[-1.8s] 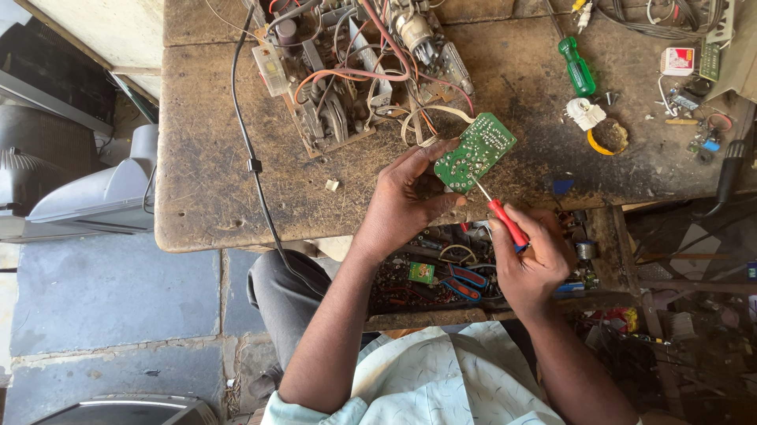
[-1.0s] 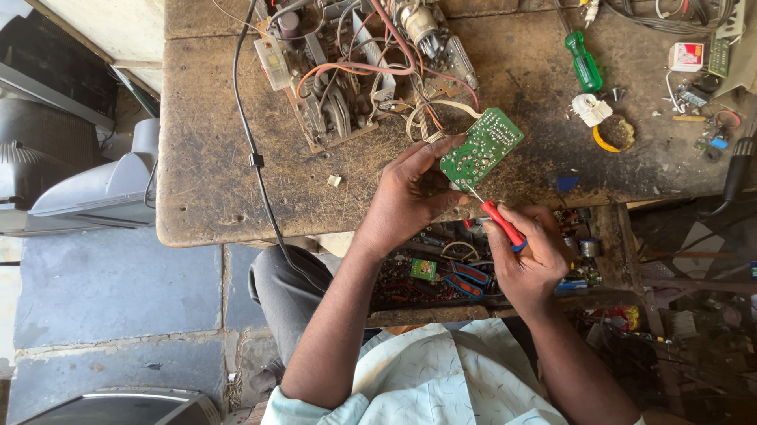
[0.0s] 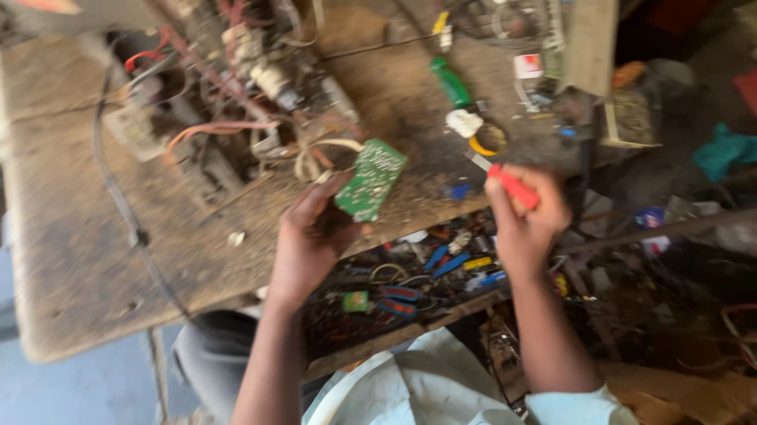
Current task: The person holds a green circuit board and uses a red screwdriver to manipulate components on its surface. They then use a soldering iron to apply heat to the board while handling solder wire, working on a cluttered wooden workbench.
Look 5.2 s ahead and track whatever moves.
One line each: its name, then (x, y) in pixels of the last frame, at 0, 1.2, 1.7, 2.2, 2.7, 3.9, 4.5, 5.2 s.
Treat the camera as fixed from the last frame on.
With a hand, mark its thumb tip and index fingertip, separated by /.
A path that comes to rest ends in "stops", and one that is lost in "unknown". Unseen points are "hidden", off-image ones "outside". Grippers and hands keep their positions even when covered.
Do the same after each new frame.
red screwdriver: (505, 179) (510, 135) (523, 130) (436, 208) (405, 218) (419, 215) (389, 226) (391, 224)
right hand: (496, 183)/(507, 175) (518, 136)/(516, 127) (521, 138)/(532, 122) (440, 214)/(445, 202) (408, 220)/(411, 213) (420, 215)/(424, 203) (395, 227)/(396, 219) (395, 227)/(398, 216)

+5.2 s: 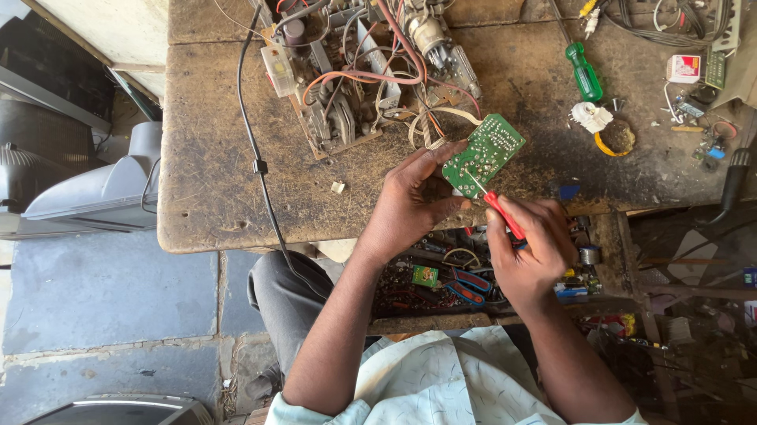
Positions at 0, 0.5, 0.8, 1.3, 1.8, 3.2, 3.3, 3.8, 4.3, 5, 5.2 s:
red screwdriver: (496, 204) (488, 212) (497, 202) (498, 202) (498, 198) (582, 173) (601, 156) stops
blue spool of solder wire: (589, 255) (589, 255) (589, 255) (589, 255) (589, 255) (589, 255) (589, 255) (589, 255) (608, 248) (580, 188) (576, 182)
right hand: (494, 209)/(503, 198) (488, 214)/(497, 205) (498, 204)/(506, 194) (499, 202)/(506, 193) (502, 201)/(505, 190) (594, 187)/(605, 175) (620, 201)/(628, 190) (602, 273)/(581, 246) (592, 264)/(607, 247) (569, 208)/(608, 170) (580, 194)/(591, 170)

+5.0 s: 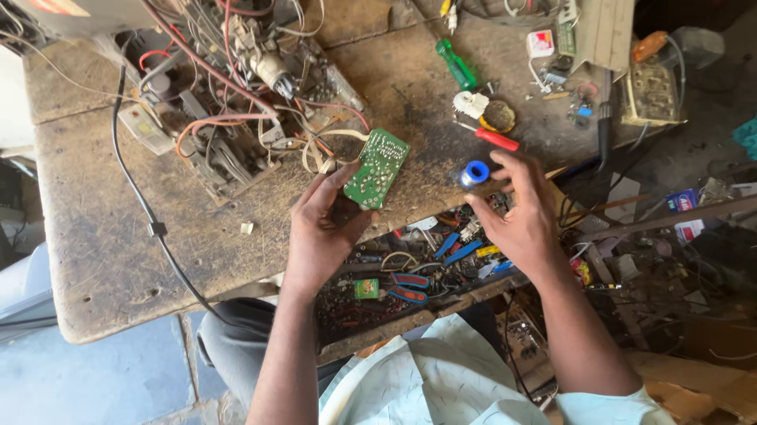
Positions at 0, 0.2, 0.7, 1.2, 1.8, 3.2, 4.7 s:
blue spool of solder wire: (473, 176) (469, 171) (463, 165) (454, 158) (462, 149) stops
soldering iron with black handle: (604, 111) (604, 111) (604, 111) (604, 111) (604, 111) (604, 111) (584, 229)
right hand: (473, 195)/(494, 153) (479, 180)/(480, 157) (465, 171)/(474, 147) (441, 175)/(471, 151) (475, 174)/(476, 159) (601, 153)/(630, 143) (604, 246)/(609, 241)

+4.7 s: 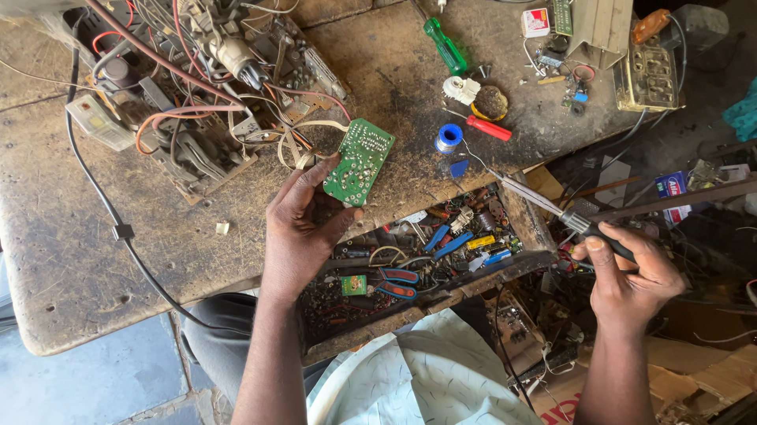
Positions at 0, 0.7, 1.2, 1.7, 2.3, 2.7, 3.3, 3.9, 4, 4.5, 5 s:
soldering iron with black handle: (575, 222) (575, 222) (574, 222) (569, 217) (543, 204) (470, 201) (481, 194) (481, 195) (480, 194) (480, 191) (475, 190)
right hand: (595, 239)/(600, 234) (594, 239)/(599, 234) (591, 238)/(597, 231) (587, 234)/(591, 230) (588, 205)/(584, 214) (512, 185)/(507, 197) (523, 179)/(518, 193) (523, 180)/(517, 192) (521, 179)/(517, 192) (520, 176)/(517, 190) (513, 176)/(511, 187)

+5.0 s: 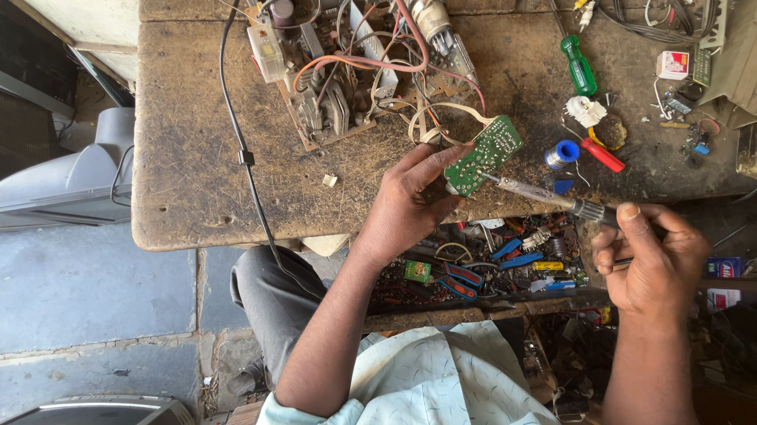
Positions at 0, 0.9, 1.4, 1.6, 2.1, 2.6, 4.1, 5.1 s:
soldering iron with black handle: (588, 210) (595, 200) (596, 200) (597, 203) (594, 208) (595, 209) (592, 210) (602, 187)
right hand: (625, 208)/(619, 218) (629, 201)/(625, 205) (628, 201)/(627, 206) (629, 200)/(629, 207) (627, 205)/(626, 211) (632, 208)/(627, 217) (635, 207)/(624, 218) (640, 185)/(639, 185)

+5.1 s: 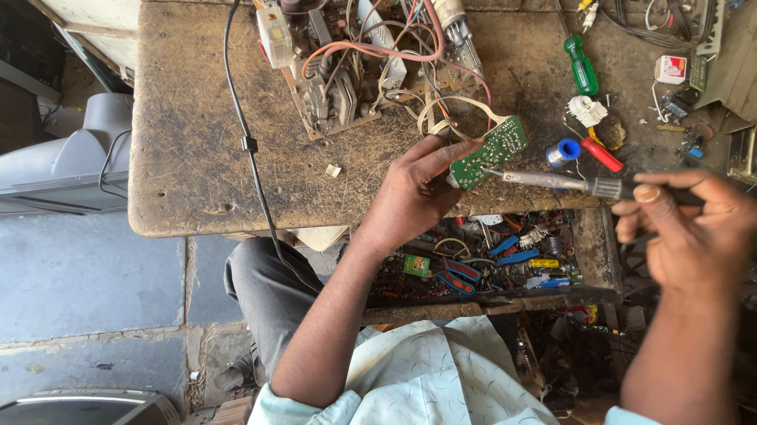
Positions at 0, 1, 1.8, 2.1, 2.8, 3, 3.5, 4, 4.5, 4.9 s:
green circuit board: (488, 152) (481, 154) (481, 152) (479, 154) (488, 153) (487, 156) (496, 155) (480, 172) (452, 181) (422, 175)
soldering iron with black handle: (606, 188) (546, 207) (532, 224) (539, 224) (704, 254) (685, 259) (713, 269) (727, 283) (712, 274) (697, 272)
left hand: (457, 198)/(480, 141) (455, 198)/(479, 142) (458, 197)/(478, 144) (457, 196)/(476, 145) (462, 197)/(474, 147) (463, 200)/(475, 150) (473, 201)/(483, 144) (486, 212)/(460, 142) (472, 198)/(429, 144) (446, 192)/(391, 138)
right hand: (644, 187)/(642, 187) (576, 250)/(560, 224) (569, 279)/(545, 255) (564, 264)/(550, 253) (741, 280)/(741, 284) (718, 277)/(718, 285) (747, 289)/(746, 289) outside (741, 302)/(728, 300) (724, 305)/(716, 299)

